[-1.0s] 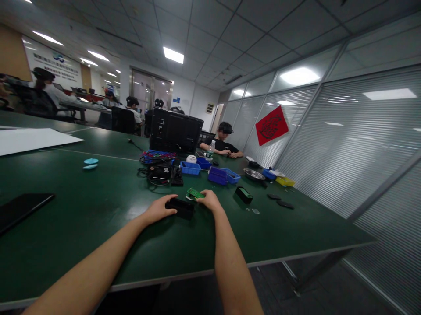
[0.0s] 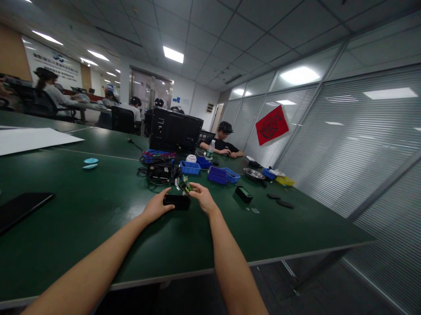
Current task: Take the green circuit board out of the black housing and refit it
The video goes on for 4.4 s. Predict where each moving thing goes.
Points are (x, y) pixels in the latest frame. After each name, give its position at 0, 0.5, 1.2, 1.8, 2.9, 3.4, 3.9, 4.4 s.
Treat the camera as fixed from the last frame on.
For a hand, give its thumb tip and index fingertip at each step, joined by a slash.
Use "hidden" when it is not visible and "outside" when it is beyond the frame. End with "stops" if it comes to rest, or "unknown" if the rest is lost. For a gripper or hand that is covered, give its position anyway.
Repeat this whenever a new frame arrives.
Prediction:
black plastic housing: (177, 202) (176, 203) (176, 204) (186, 197) (179, 192) (181, 191) (165, 197) (172, 197)
green circuit board: (183, 186) (180, 191) (176, 199) (186, 192) hidden hidden hidden hidden
left hand: (173, 206)/(171, 188) (173, 206)/(171, 187) (173, 206)/(169, 185) (169, 200)/(167, 187) (168, 206)/(172, 189) (169, 205)/(172, 188) (157, 199)/(161, 189) (177, 205)/(179, 195)
right hand: (189, 193)/(188, 184) (188, 198)/(186, 189) (185, 200)/(184, 191) (188, 191)/(193, 196) (177, 198)/(185, 189) (182, 199)/(187, 188) (161, 210)/(165, 196) (184, 190)/(181, 194)

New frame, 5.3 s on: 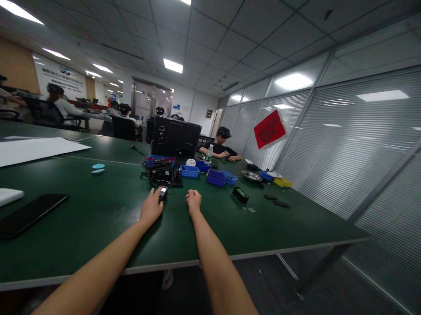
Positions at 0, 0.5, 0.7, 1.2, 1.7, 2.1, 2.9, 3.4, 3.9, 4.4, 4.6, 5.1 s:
black plastic housing: (161, 194) (125, 191) (108, 190) (102, 191) (102, 191) (103, 191) (144, 196) (167, 197) (183, 197) (195, 194) (200, 193) (214, 183)
left hand: (162, 201)/(162, 188) (128, 196)/(123, 184) (111, 194)/(104, 184) (97, 187)/(85, 187) unknown
right hand: (191, 191)/(188, 193) (189, 191)/(187, 193) (187, 193)/(186, 194) (198, 191)/(197, 191) (201, 190)/(201, 191) (200, 191)/(200, 191) (199, 191)/(198, 191) (197, 191)/(195, 192) (186, 193)/(190, 187) (193, 199)/(200, 188) (199, 199)/(205, 190) (212, 185)/(219, 182)

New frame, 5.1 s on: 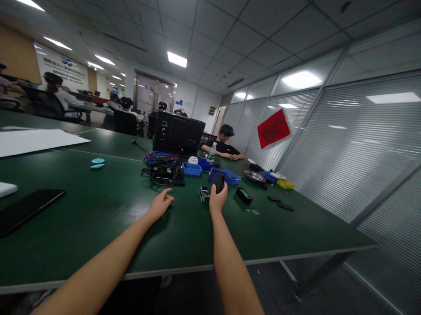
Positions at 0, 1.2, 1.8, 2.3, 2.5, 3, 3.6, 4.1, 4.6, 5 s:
black plastic housing: (218, 183) (189, 196) (188, 196) (188, 196) (188, 196) (188, 196) (189, 194) (193, 198) (189, 200) (186, 202)
green circuit board: (205, 195) (205, 195) (204, 193) (214, 192) (213, 192) (208, 194) (209, 194) (208, 193) (198, 193) (197, 197)
left hand: (171, 199)/(172, 189) (172, 199)/(173, 190) (172, 200)/(174, 194) (172, 200)/(175, 194) (172, 200)/(175, 194) (172, 200)/(175, 195) (175, 205)/(179, 196) (173, 203)/(176, 198) (179, 216)/(189, 210) (177, 204)/(179, 190)
right hand: (215, 186)/(223, 182) (189, 193)/(192, 191) (202, 197)/(206, 192) (211, 193)/(217, 192) (210, 196)/(215, 193) (213, 193)/(216, 192) (181, 199)/(185, 199) (206, 195)/(213, 194) (202, 200)/(201, 191) (204, 202)/(200, 192)

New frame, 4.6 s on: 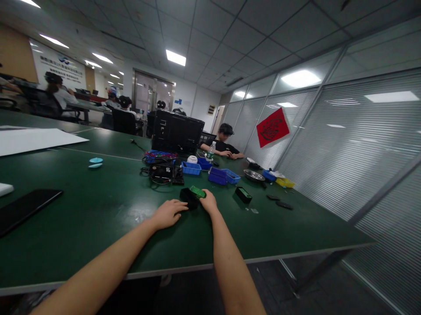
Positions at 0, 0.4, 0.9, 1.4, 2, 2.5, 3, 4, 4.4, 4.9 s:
black plastic housing: (189, 199) (185, 201) (189, 203) (189, 202) (189, 203) (189, 202) (189, 201) (198, 204) (197, 202) (196, 200)
green circuit board: (197, 192) (196, 196) (200, 195) (196, 186) (190, 195) (189, 199) (189, 198) (197, 200) (197, 198) (195, 198)
left hand: (179, 215)/(189, 209) (177, 203)/(178, 189) (182, 208)/(184, 195) (182, 208)/(183, 192) (181, 207)/(183, 192) (181, 207)/(182, 193) (181, 205)/(181, 192) (192, 211)/(193, 199) (194, 209)/(192, 202) (197, 217)/(198, 207)
right hand: (202, 199)/(201, 190) (204, 201)/(200, 191) (202, 198)/(205, 193) (200, 190)/(200, 184) (193, 198)/(193, 191) (192, 202)/(191, 195) (192, 204)/(191, 195) (199, 192)/(198, 193) (201, 190)/(200, 196) (198, 196)/(196, 193)

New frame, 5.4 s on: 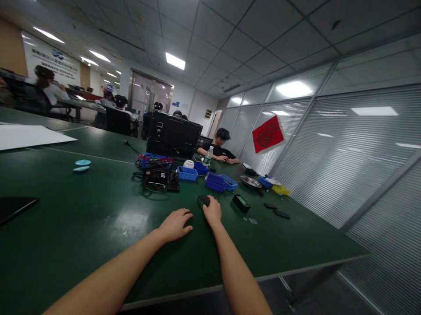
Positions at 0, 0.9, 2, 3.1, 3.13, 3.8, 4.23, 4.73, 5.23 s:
black plastic housing: (204, 203) (195, 202) (189, 205) (166, 205) (164, 204) (104, 191) (98, 197) (112, 195) (142, 203)
left hand: (191, 228)/(193, 216) (191, 228)/(194, 219) (187, 216)/(190, 205) (169, 211)/(169, 198) (166, 210)/(167, 198) (112, 190)/(103, 186) (94, 184)/(90, 186) (113, 190)/(108, 184) (144, 201)/(140, 190)
right hand: (204, 205)/(207, 197) (192, 207)/(196, 202) (194, 204)/(195, 194) (194, 207)/(192, 204) stops

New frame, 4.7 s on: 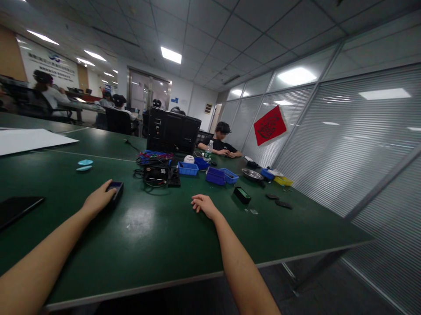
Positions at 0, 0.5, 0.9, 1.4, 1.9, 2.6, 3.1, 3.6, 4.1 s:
black plastic housing: (114, 192) (143, 198) (158, 204) (176, 209) (178, 207) (178, 207) (178, 207) (180, 201) (204, 194)
left hand: (115, 186)/(110, 181) (145, 196)/(141, 186) (157, 204)/(155, 190) (167, 216)/(170, 200) (166, 215)/(169, 202) (167, 215)/(171, 204) (169, 218)/(175, 213) (169, 225)/(178, 214) (169, 224)/(177, 215)
right hand: (193, 201)/(192, 199) (194, 202)/(191, 199) (193, 202)/(190, 199) (192, 203)/(189, 200) (192, 202)/(189, 199) (194, 201)/(191, 199) (191, 200)/(188, 201) (181, 207)/(183, 198) (201, 198)/(209, 192)

